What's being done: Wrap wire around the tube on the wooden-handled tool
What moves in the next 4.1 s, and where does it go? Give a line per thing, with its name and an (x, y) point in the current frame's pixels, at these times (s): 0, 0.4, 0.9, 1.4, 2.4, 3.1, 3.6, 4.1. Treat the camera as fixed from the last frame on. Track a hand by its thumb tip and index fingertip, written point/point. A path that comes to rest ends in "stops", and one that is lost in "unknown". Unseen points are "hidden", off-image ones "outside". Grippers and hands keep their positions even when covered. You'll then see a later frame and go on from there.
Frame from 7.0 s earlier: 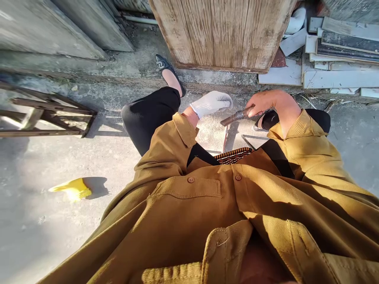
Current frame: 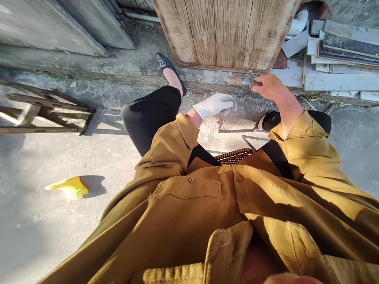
wooden-handled tool with wire-wrapped tube: (252, 84) (246, 106) (245, 91) (246, 85) (253, 63) (247, 92) (245, 105) (244, 93)
thin metal wire: (237, 103) (236, 100) (233, 98) (233, 95) (237, 92) (232, 100) (235, 104) hidden
thin rusty stick: (220, 125) (220, 125) (225, 124) (230, 123) (226, 127) (232, 128) (225, 123) hidden
left hand: (235, 106)/(235, 111) (235, 104)/(233, 105) (230, 89)/(232, 99) (235, 88)/(235, 95) (236, 102)/(234, 106) (232, 104)/(231, 106) (234, 110)/(232, 113) unknown
right hand: (253, 90)/(257, 91) (252, 112)/(248, 113) (250, 98)/(254, 100) (250, 91)/(255, 96) (251, 72)/(258, 78) unknown

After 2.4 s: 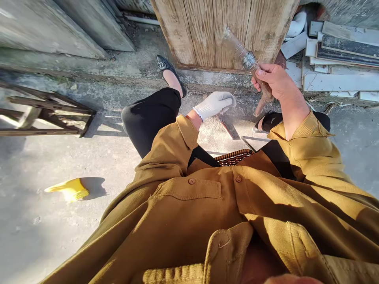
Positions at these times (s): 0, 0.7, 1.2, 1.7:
wooden-handled tool with wire-wrapped tube: (252, 65) (246, 93) (244, 106) (243, 94)
thin metal wire: (236, 93) (231, 101) (234, 105) hidden
left hand: (235, 102)/(234, 107) (231, 105)/(230, 107) (233, 110)/(232, 114) unknown

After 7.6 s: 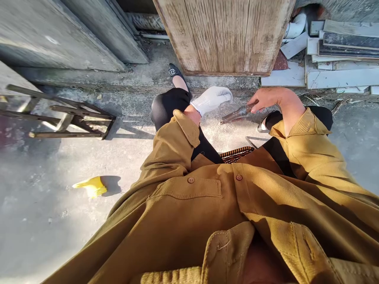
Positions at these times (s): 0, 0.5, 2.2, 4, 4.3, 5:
wooden-handled tool with wire-wrapped tube: (245, 110) (257, 57) (245, 112) hidden (243, 105) (243, 114)
thin metal wire: (238, 96) (237, 96) hidden (232, 100) (228, 97) (228, 107)
thin rusty stick: (233, 116) (231, 115) hidden (216, 123) (217, 123) (218, 127)
right hand: (250, 115)/(250, 114) (257, 70)/(261, 75) (254, 112)/(247, 110) unknown

